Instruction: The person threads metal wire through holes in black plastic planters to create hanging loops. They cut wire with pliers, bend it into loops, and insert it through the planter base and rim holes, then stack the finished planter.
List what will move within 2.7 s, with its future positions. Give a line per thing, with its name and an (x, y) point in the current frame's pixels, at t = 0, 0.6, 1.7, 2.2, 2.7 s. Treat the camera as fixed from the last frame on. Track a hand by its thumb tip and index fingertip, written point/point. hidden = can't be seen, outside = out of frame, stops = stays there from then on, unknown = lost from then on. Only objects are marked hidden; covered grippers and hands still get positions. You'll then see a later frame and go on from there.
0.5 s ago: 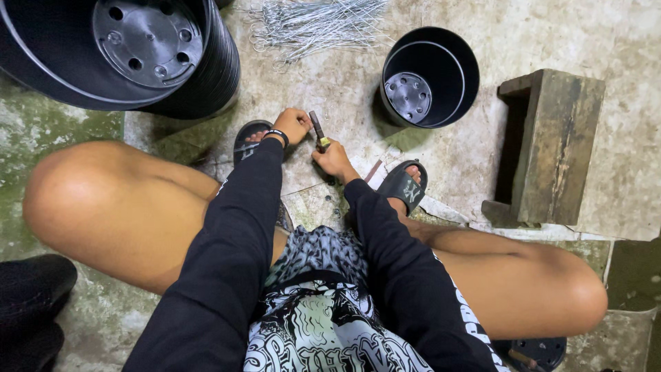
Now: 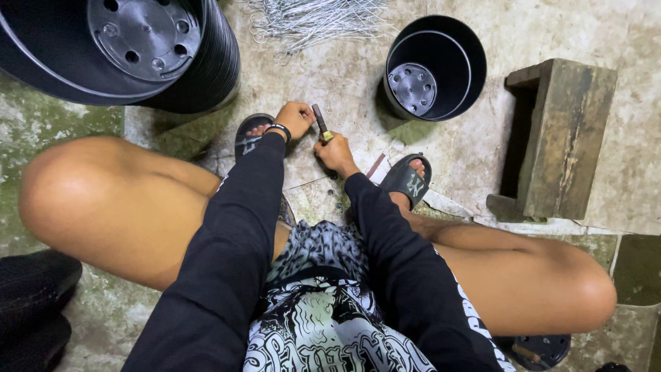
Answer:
pliers with yellow-green handles: (325, 134) (325, 133) (338, 136) (358, 147) (358, 147)
thin metal wire: hidden hidden (311, 113) (371, 63) (404, 81)
left hand: (321, 115)/(317, 113) (320, 113)/(314, 114) (327, 105)/(324, 106) (383, 62)/(380, 58) (433, 84)/(430, 79)
right hand: (312, 140)/(318, 141) (312, 137)/(318, 136) (338, 144)/(347, 124) (383, 67)/(388, 63) (453, 88)/(453, 84)

